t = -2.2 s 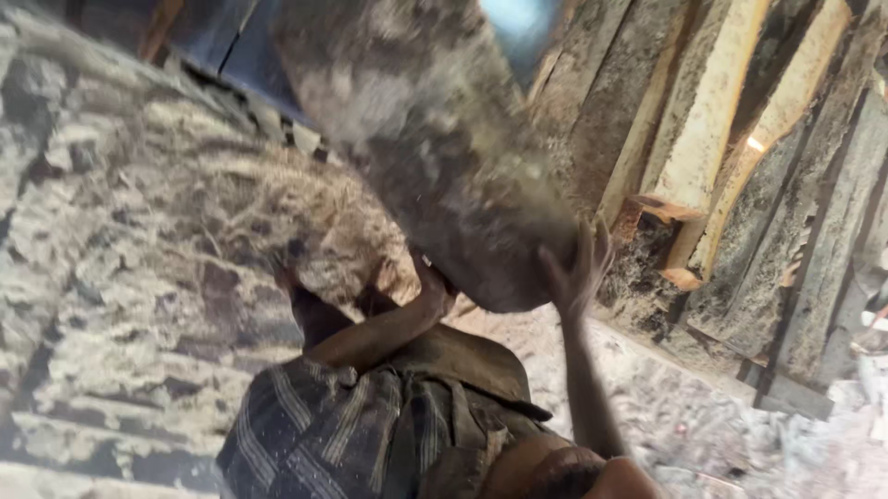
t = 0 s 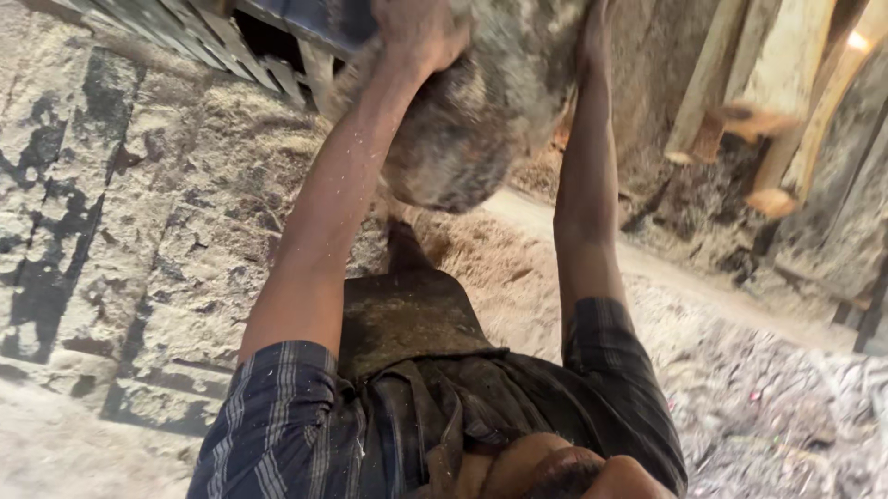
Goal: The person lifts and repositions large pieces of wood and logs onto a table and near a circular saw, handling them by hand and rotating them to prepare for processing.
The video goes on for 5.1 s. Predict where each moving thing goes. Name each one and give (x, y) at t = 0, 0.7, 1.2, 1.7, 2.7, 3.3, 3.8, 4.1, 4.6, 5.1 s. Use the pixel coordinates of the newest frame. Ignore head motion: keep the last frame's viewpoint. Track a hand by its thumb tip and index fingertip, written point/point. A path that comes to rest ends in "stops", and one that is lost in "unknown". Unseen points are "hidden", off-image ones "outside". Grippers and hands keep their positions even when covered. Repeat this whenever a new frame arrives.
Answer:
large bark-covered log: (479, 90) (522, 90) (536, 151) (552, 146) (437, 179) (441, 156) (433, 112) (446, 39) outside outside
long dark wooden guide block: hidden (194, 16) (177, 75) outside stops
left hand: (468, 15)/(440, 19) (231, 78)/(201, 88) (233, 110)/(131, 115) (458, 138)/(465, 154) (316, 264)/(335, 274) (303, 253)/(332, 268) (296, 285)/(306, 222) (300, 199)/(316, 142) (316, 60)/(321, 10) (297, 11)/outside
right hand: (605, 8)/outside (610, 63)/(611, 51) (616, 161)/(620, 149) (607, 236)/(570, 201) (512, 288)/(476, 269) (522, 276)/(478, 256) (525, 237)/(505, 225) (537, 178)/(515, 166) (555, 83)/(533, 81) (544, 54)/(567, 52)

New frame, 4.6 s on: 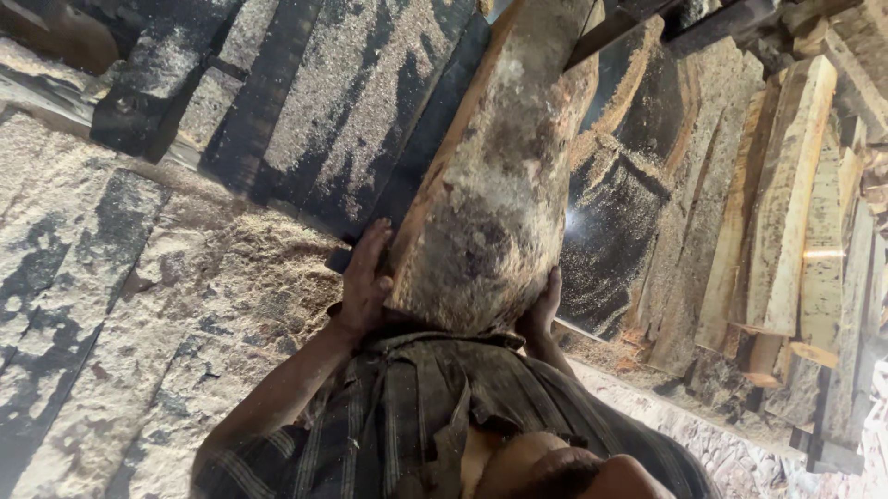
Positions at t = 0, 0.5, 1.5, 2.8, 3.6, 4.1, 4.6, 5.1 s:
large bark-covered log: (499, 173) (482, 177) (494, 185) (504, 112) (519, 91) (513, 77) (494, 74) (511, 150)
left hand: (385, 276)/(388, 230) (368, 229)/(370, 198) (403, 264)/(394, 216) (445, 126)/(439, 88) (447, 76)/(456, 61) (443, 8)/(450, 34) (420, 29)/(394, 16) (351, 240)/(324, 177)
right hand: (556, 270)/(535, 259) (548, 247)/(563, 242) (503, 298)/(528, 271) (543, 216)/(561, 176) (539, 132)/(564, 123) (545, 88)/(573, 83) (580, 50)/(600, 46) (494, 249)/(518, 237)

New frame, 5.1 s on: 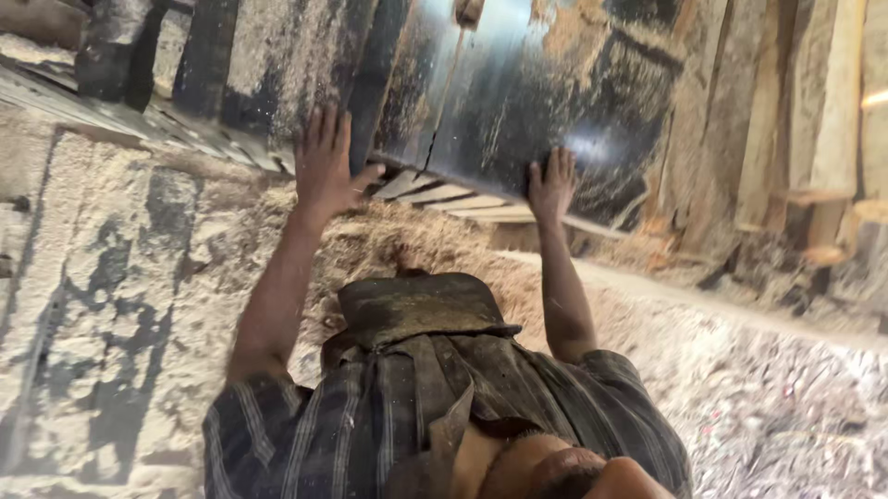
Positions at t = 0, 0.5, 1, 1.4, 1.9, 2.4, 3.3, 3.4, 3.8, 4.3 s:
large bark-covered log: (526, 30) (560, 107) (592, 180) (592, 180) (576, 147) (516, 192) (456, 272) (455, 269) (462, 252) (464, 196)
long dark wooden guide block: (377, 76) (378, 152) (361, 180) (402, 59) stops
left hand: (382, 171)/(343, 111) (380, 211)/(353, 191) (343, 267)/(300, 248) (479, 262)/(472, 234) (553, 153)/(546, 129) (450, 199)/(469, 210) (377, 375)/(396, 350) (380, 370)/(395, 343) (394, 361)/(398, 335) (403, 378)/(404, 301)
right hand: (534, 162)/(558, 144) (425, 188)/(443, 166) (348, 226)/(360, 173) (512, 196)/(519, 174) (621, 152)/(614, 147) (531, 238)/(509, 226) (491, 366)/(477, 363) (494, 363)/(476, 354) (498, 352)/(488, 355) (505, 297)/(493, 291)

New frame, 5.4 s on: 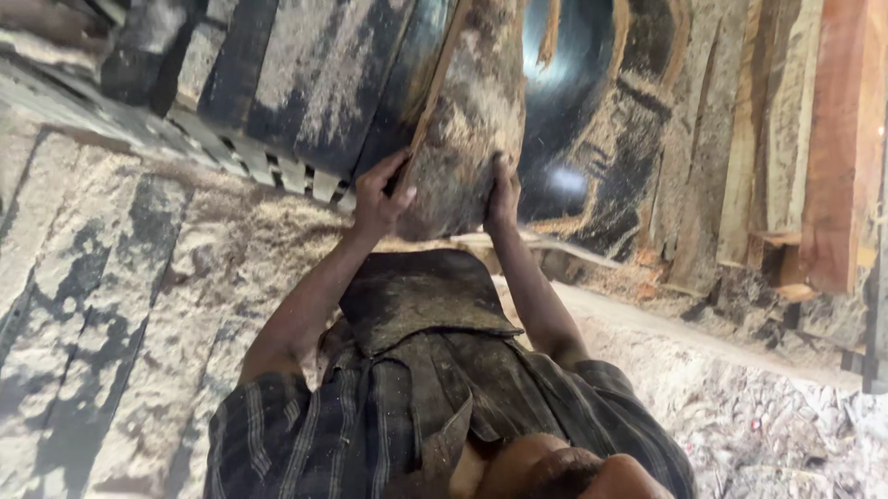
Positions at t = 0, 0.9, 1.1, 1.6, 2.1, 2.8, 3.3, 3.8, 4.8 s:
large bark-covered log: (469, 111) (474, 36) (485, 20) (482, 21) (486, 10) outside hidden hidden (556, 193)
long dark wooden guide block: (409, 86) (409, 86) (409, 86) (409, 86) (409, 86) (409, 86) (373, 128) (380, 249) (314, 114)
left hand: (412, 188)/(403, 147) (438, 116)/(426, 98) (443, 103)/(431, 83) (433, 57)/(436, 36) (429, 15)/outside outside (318, 192)/(307, 167) (367, 300)/(366, 259) (456, 236)/(444, 194)
right hand: (501, 159)/(489, 152) (515, 127)/(531, 120) (524, 126)/(540, 122) (540, 72)/(550, 69) (541, 57)/(553, 60) (459, 182)/(477, 159) (363, 182)/(352, 170) (365, 337)/(362, 323) (534, 215)/(582, 192)

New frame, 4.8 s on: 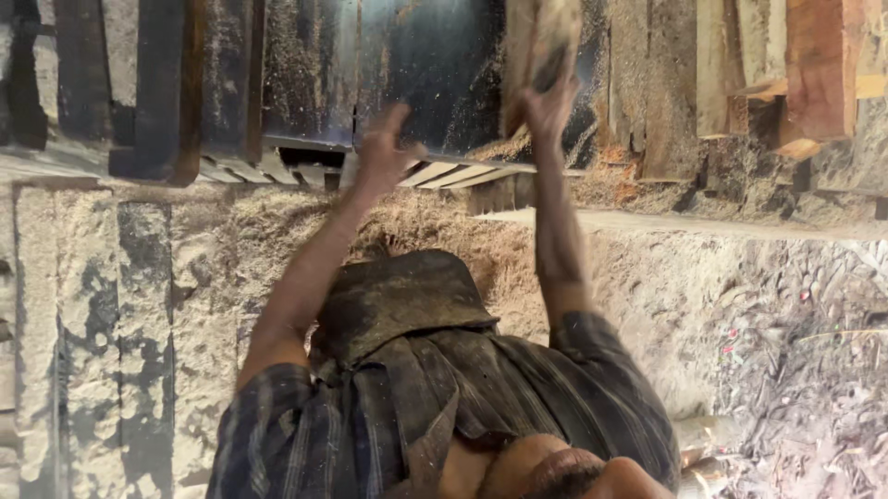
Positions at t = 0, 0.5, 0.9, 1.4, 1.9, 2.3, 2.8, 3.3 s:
large bark-covered log: (541, 55) (442, 171) (396, 189) (369, 81) (360, 23) outside outside outside
left hand: (430, 145)/(405, 100) (404, 213)/(418, 209) (355, 292)/(365, 271) (408, 254)/(353, 200) (391, 122)/(351, 82) (394, 92)/(351, 34) (409, 122)/(364, 59) (402, 52)/outside
right hand: (525, 93)/(576, 44) (427, 287)/(472, 220) (388, 355)/(431, 284) (375, 225)/(420, 152) (372, 106)/(418, 38) (375, 61)/(422, 3) (395, 57)/(427, 33) outside

